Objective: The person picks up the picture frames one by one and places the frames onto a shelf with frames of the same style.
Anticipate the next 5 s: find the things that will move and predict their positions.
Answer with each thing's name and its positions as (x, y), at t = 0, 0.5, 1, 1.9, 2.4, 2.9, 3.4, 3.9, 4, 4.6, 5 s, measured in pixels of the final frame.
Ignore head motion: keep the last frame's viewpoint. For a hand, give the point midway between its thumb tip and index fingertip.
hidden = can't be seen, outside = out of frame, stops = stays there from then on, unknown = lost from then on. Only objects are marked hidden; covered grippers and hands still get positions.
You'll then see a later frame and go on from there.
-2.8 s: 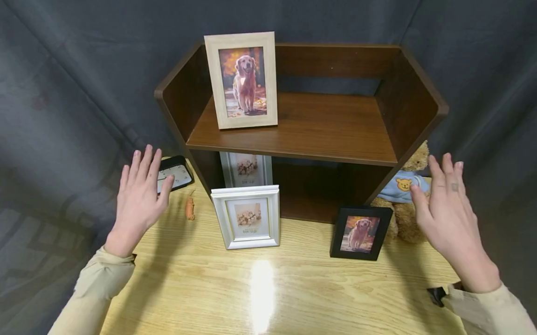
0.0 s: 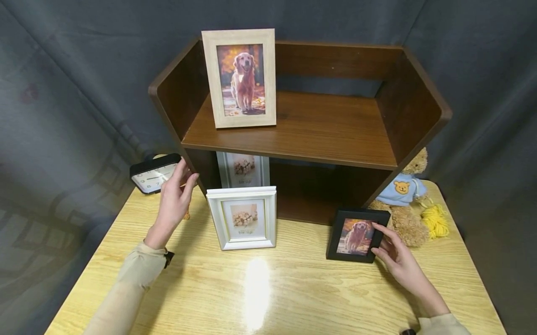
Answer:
black picture frame with dog photo: (357, 235) (357, 236) (354, 238) (350, 242) (353, 239) (357, 235) (360, 229) (367, 223) (368, 221) (374, 215) (374, 212)
right hand: (378, 237) (379, 239) (376, 241) (375, 248) (381, 246) (387, 244) (391, 238) (401, 231) (404, 230) (411, 224) (414, 220)

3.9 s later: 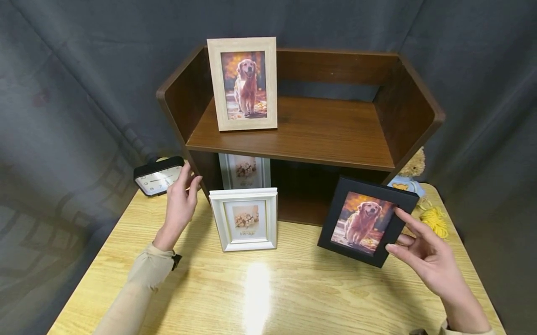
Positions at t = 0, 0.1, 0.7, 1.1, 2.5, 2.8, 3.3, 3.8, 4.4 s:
black picture frame with dog photo: (365, 221) (367, 220) (371, 214) (371, 210) (381, 181) (381, 172) (380, 157) (380, 142) (368, 123)
right hand: (399, 230) (402, 230) (409, 223) (411, 220) (426, 192) (426, 183) (422, 166) (422, 152) (405, 131)

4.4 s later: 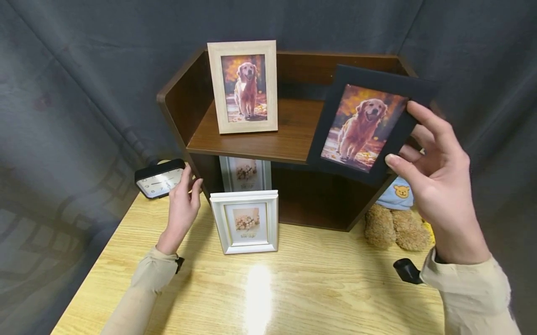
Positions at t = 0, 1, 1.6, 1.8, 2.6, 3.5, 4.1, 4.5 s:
black picture frame with dog photo: (368, 126) (352, 102) (341, 97) (345, 97) (341, 95) stops
right hand: (406, 133) (384, 105) (372, 95) (372, 96) (367, 95) (377, 111) (365, 174) (333, 205)

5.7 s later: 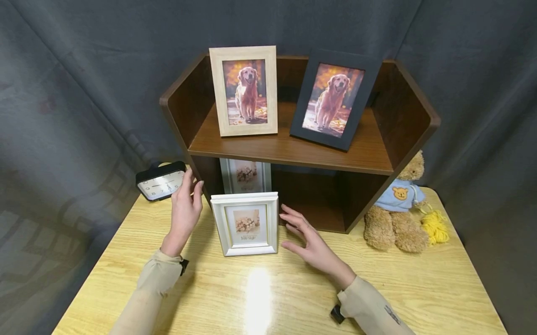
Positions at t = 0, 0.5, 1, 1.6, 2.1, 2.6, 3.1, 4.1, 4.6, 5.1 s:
white picture frame with gold trim: (247, 224) (247, 224) (247, 224) (246, 225) (250, 226) (257, 227) (269, 221) (297, 203) (306, 195) (307, 188)
right hand: (284, 232) (277, 231) (273, 230) (270, 232) (274, 234) (282, 237) (295, 232) (323, 215) (331, 205) (331, 193)

